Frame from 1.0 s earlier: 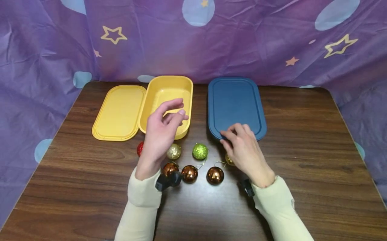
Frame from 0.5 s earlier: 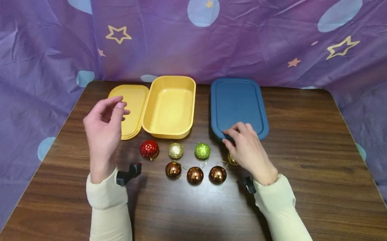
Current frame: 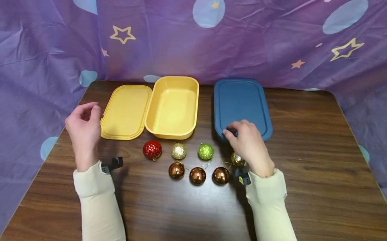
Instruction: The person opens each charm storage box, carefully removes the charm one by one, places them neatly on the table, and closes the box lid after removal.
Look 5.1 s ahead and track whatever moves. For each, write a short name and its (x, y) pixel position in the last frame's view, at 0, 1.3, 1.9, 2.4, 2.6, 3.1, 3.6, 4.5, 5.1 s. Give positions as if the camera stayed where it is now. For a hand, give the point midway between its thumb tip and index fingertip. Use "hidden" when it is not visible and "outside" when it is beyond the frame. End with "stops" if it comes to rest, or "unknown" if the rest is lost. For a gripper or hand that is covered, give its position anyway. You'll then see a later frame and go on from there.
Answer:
yellow plastic box lid: (126, 111) (126, 111) (126, 111) (124, 109) (123, 108) (116, 102) (120, 98) (133, 92) (141, 87)
left hand: (106, 106) (110, 131) (111, 135) (105, 126) (104, 123) (101, 109) (105, 102) (123, 98) (137, 100)
right hand: (230, 130) (197, 127) (197, 127) (202, 124) stops

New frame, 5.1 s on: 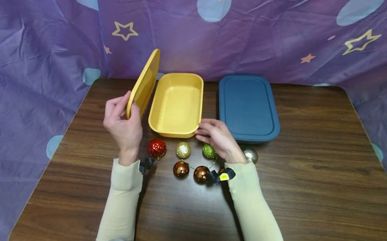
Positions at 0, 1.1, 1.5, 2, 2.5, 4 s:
yellow plastic box lid: (144, 86) (165, 97) (169, 99) (177, 101) stops
left hand: (140, 98) (182, 110) (193, 118) (201, 126) (202, 128) (198, 128)
right hand: (204, 123) (204, 123) (205, 123) (204, 123) (205, 123) (232, 110)

